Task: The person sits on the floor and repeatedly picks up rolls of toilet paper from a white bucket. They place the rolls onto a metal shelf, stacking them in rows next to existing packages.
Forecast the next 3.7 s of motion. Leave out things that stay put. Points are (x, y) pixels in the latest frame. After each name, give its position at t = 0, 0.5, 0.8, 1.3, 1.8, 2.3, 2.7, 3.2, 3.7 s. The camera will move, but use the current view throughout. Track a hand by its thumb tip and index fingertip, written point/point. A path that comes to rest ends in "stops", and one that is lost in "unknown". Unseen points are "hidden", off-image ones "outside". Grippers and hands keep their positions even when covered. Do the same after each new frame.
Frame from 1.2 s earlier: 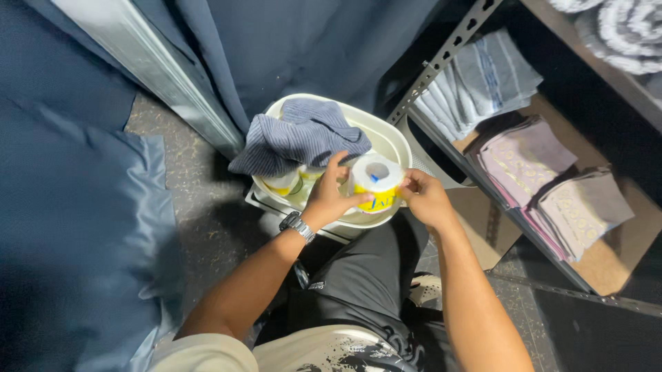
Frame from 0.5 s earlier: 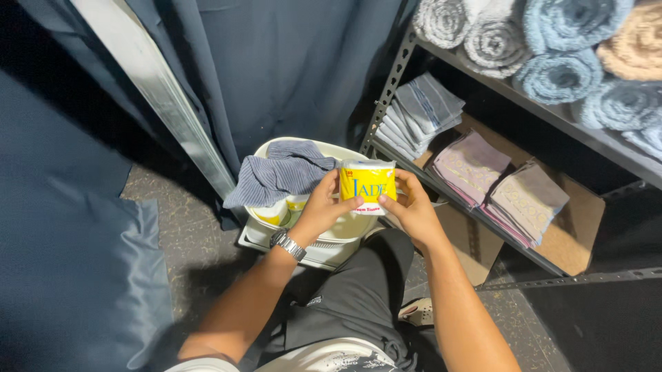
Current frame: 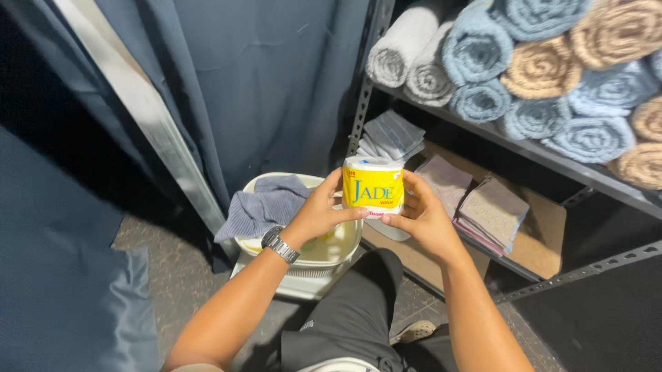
toilet paper roll in yellow wrapper: (373, 187) (512, 85) outside outside outside outside outside stops
left hand: (370, 216)/(355, 167) (472, 125)/(451, 54) outside outside outside outside outside outside outside
right hand: (378, 221)/(397, 171) (498, 140)/(573, 62) outside outside outside outside outside outside outside

